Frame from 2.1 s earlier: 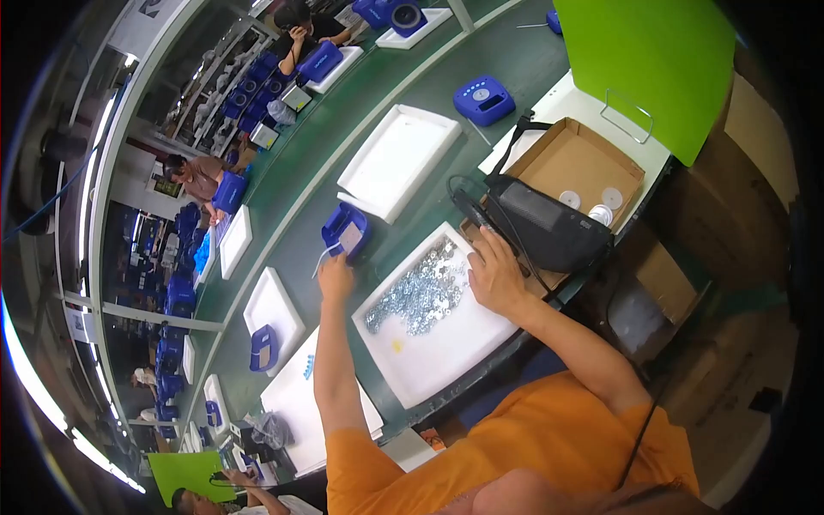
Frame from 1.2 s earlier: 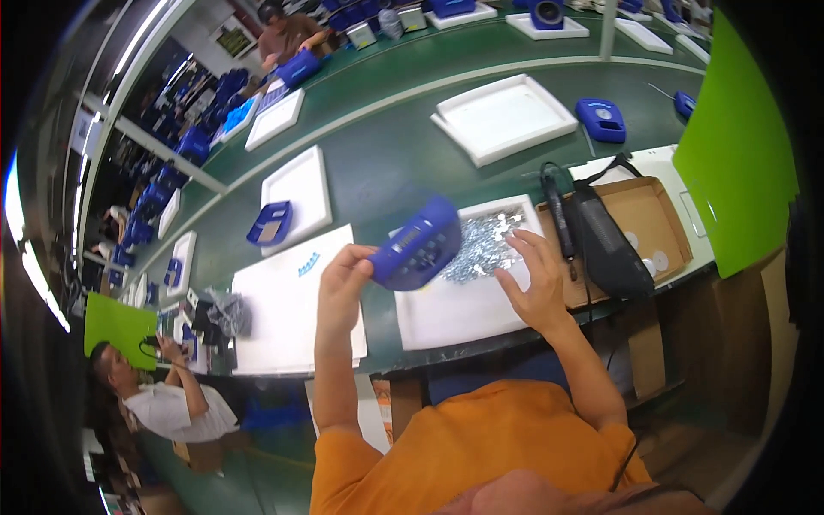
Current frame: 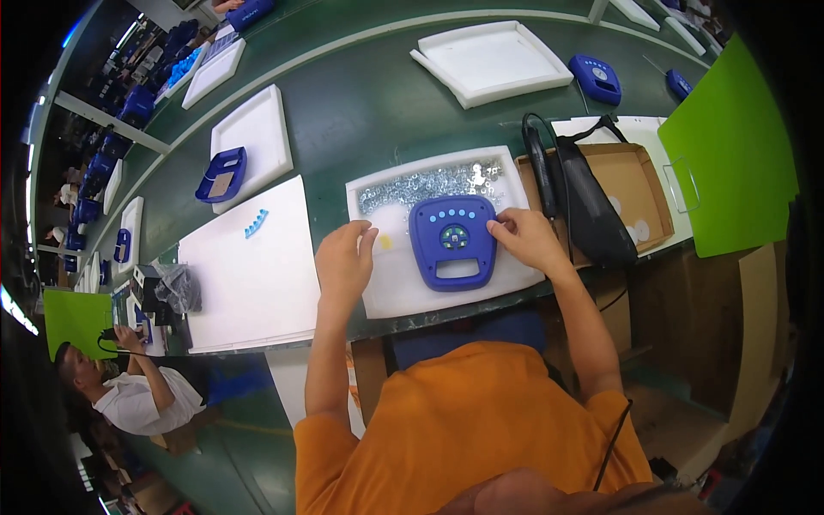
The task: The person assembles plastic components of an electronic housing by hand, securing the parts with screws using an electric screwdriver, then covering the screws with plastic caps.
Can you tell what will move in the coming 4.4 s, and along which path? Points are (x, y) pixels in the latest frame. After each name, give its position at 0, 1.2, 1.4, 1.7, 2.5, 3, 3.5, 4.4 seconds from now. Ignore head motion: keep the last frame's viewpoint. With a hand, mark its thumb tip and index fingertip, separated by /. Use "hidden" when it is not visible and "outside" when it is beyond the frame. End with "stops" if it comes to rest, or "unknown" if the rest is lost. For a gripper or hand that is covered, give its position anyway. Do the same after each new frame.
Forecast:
round silver plastic disc: (613, 206) (610, 201) (612, 204) (618, 190) (453, 236) stops
left hand: (372, 231)/(367, 229) (390, 201)/(390, 199) (382, 212)/(382, 210) (363, 236)/(362, 233) (378, 255)/(377, 253) (384, 256)/(384, 253) (386, 258)/(386, 255) (440, 240)/(443, 232)
right hand: (490, 225)/(499, 224) (605, 202)/(609, 197) (605, 202)/(612, 202) (615, 194)/(620, 191) (463, 252)/(463, 244) (498, 190)/(496, 186) (494, 195)/(495, 193) (476, 237)/(478, 230)

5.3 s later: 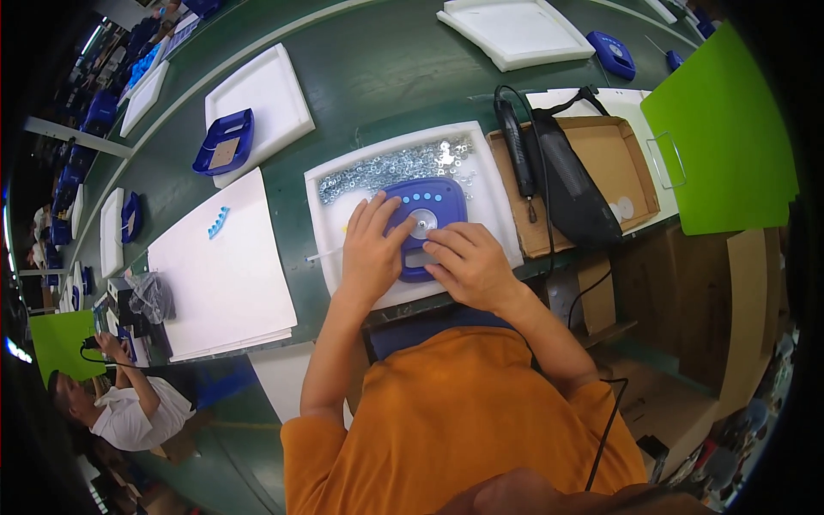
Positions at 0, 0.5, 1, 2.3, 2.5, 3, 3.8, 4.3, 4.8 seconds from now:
black electric screwdriver: (516, 151) (516, 151) (516, 151) (542, 179) (479, 193) (439, 186) (437, 182) (429, 184) (535, 149)
left hand: (394, 237)/(410, 219) (395, 247)/(412, 225) (400, 250)/(414, 228) (408, 244)/(419, 232) (407, 243)/(421, 229) (409, 246)/(421, 229) (411, 247)/(422, 229) (408, 245)/(421, 229) (403, 245)/(418, 230)
right hand: (433, 266)/(429, 247) (429, 267)/(429, 244) (430, 267)/(430, 245) (513, 168)/(523, 153) (430, 193)/(449, 175) (397, 214)/(408, 191) (394, 212)/(411, 194) (394, 218)/(404, 179) (513, 132)/(528, 125)

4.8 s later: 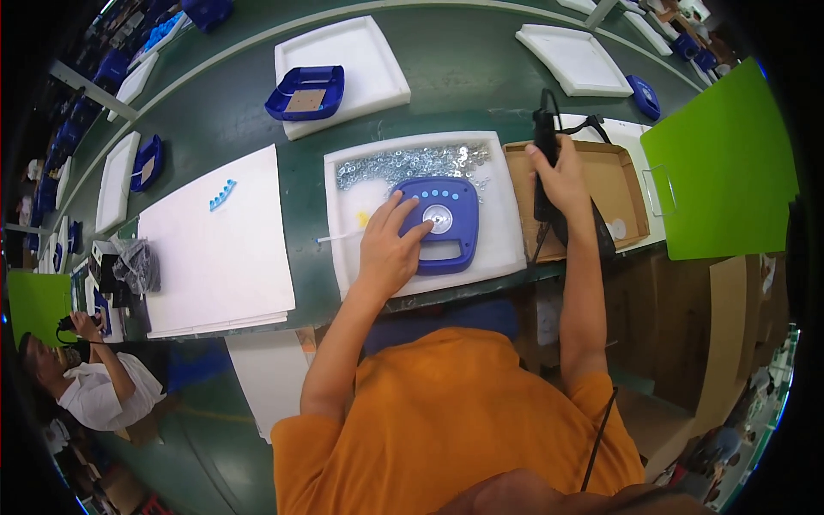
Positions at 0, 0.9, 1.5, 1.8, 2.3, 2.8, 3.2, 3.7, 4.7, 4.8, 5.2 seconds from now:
blue plastic housing: (435, 224) (475, 199) (495, 53) stops
blue plastic housing: (305, 94) (305, 94) (305, 94) (349, 74) (388, 123) (405, 248) (436, 212) (435, 226) stops
black electric screwdriver: (546, 165) (531, 174) stops
round silver plastic disc: (438, 219) (517, 182) (524, 49) stops
round silver plastic disc: (618, 228) (618, 228) (618, 228) (618, 228) (618, 228) (618, 228) (618, 228) (618, 228) (608, 230) (607, 230) (605, 208)
left hand: (413, 239)/(430, 225) (425, 257)/(428, 242) (372, 102)/(375, 73) (316, 116)/(319, 101) (329, 128)/(333, 130) (363, 209)/(374, 217) (348, 211)/(367, 218) (351, 200)/(349, 195) (362, 177)/(364, 175) (359, 182)/(360, 179) (345, 214)/(345, 211)
right hand: (530, 146)/(542, 143) (496, 213)/(502, 211) (488, 213)/(493, 212) (485, 213)/(490, 211) (482, 210)/(488, 200) (456, 235)/(456, 199) (480, 204)/(481, 195) (472, 217)/(482, 213) (616, 227)/(613, 217) (619, 224)/(617, 212) (612, 203)/(614, 199)

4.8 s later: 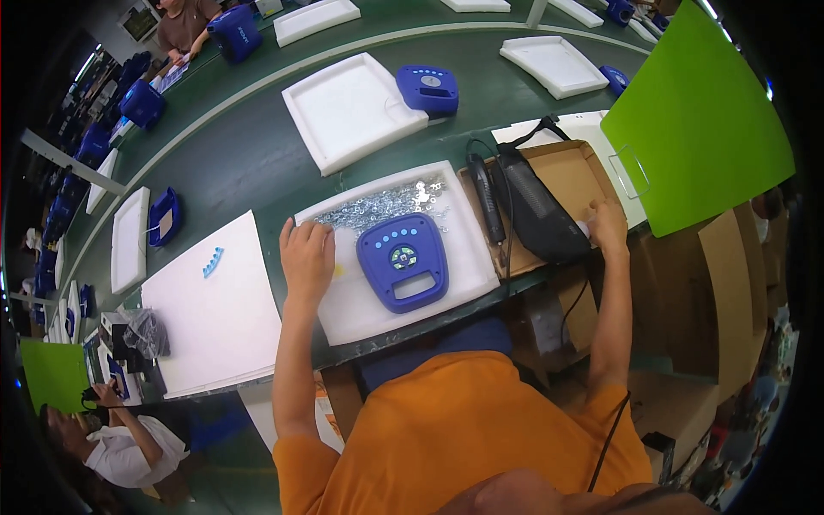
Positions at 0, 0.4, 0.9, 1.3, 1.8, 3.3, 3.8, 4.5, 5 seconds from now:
round silver plastic disc: (585, 227) (572, 207) (404, 258) stops
left hand: (329, 234)/(329, 231) (320, 266)/(319, 263) (338, 280)/(338, 277) (343, 280)/(344, 277) (343, 282)/(343, 279) (343, 284)/(343, 278) (344, 284)/(344, 280) stops
right hand: (595, 218)/(592, 206) (578, 200)/(579, 196) (405, 249)/(410, 242) (407, 250)/(410, 243) (409, 247)/(412, 241) (448, 191)/(452, 189) (447, 191)/(451, 190) (452, 193)/(452, 192) (443, 215)/(444, 211)

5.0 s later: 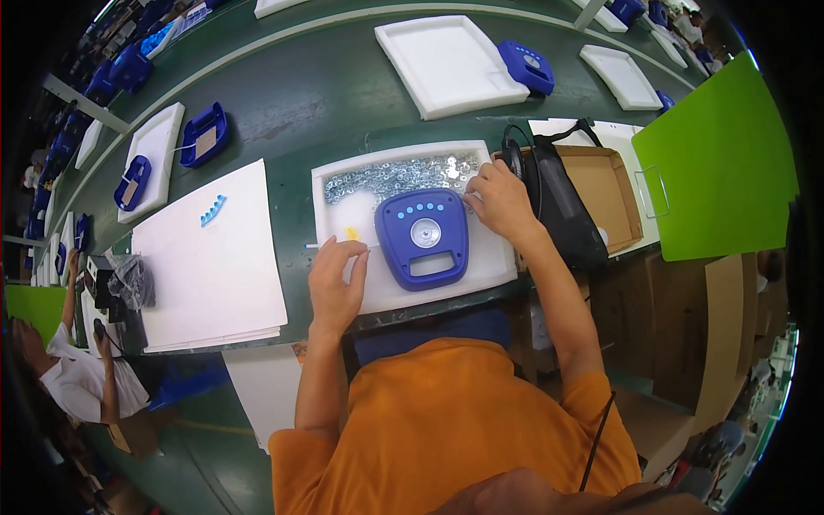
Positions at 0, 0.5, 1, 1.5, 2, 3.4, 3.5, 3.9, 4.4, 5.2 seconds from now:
black electric screwdriver: (516, 167) (516, 167) (516, 167) (516, 167) (516, 167) (516, 167) (516, 167) (516, 167) (518, 178) (474, 196)
left hand: (363, 255)/(362, 251) (361, 254)/(361, 250) (383, 245)/(383, 239) (416, 240)/(421, 233) (405, 250)/(416, 237) (394, 251)/(413, 238) (394, 251)/(413, 237) (392, 253)/(414, 241) (394, 250)/(415, 239) (400, 250)/(423, 235)
right hand: (469, 195)/(470, 192) (466, 205)/(469, 203) (443, 245)/(436, 235) (457, 243)/(459, 237) (453, 255)/(453, 247) (431, 273)/(431, 254) (431, 273)/(431, 254) (434, 268)/(436, 251) (508, 187)/(528, 169) (441, 192)/(460, 173)

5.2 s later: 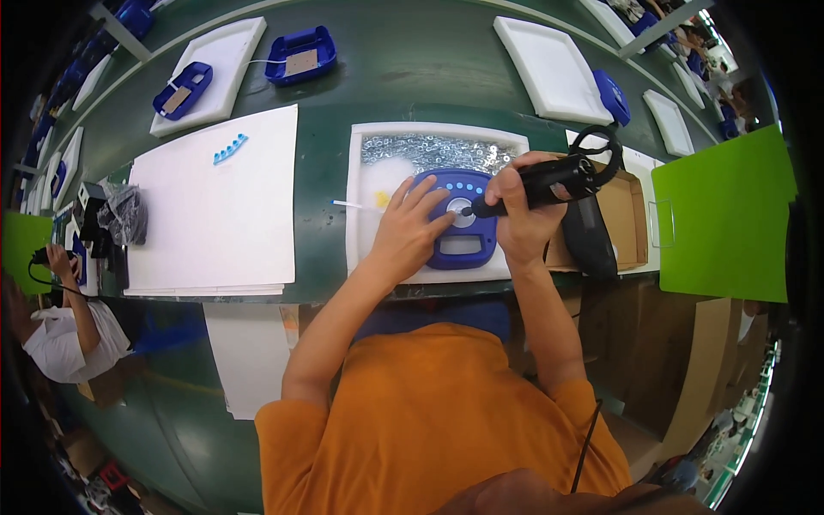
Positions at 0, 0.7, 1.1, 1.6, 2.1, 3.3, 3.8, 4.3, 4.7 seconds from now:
blue plastic housing: (300, 55) (300, 55) (300, 55) (300, 55) (300, 55) (300, 55) (374, 44) (519, 150) (535, 215)
black electric screwdriver: (541, 184) (505, 172) (510, 174) (512, 171) (580, 176) (553, 190) stops
round silver plastic disc: (460, 212) (453, 213) (453, 212) (462, 210) (477, 209) (546, 49) stops
left hand: (425, 225)/(451, 215) (437, 227)/(452, 216) (437, 227)/(452, 217) (432, 226)/(451, 217) (424, 223)/(446, 218) (416, 68)/(409, 42) (335, 76)/(335, 71) (365, 126)/(373, 136) (381, 164)/(400, 180)
right hand: (498, 174)/(518, 160) (457, 184)/(474, 166) (466, 168)/(484, 164) (464, 181)/(482, 156) (571, 162)/(571, 162) (495, 223)/(498, 218) (489, 224)/(491, 219) (488, 188)/(495, 157) (491, 204)/(494, 170)

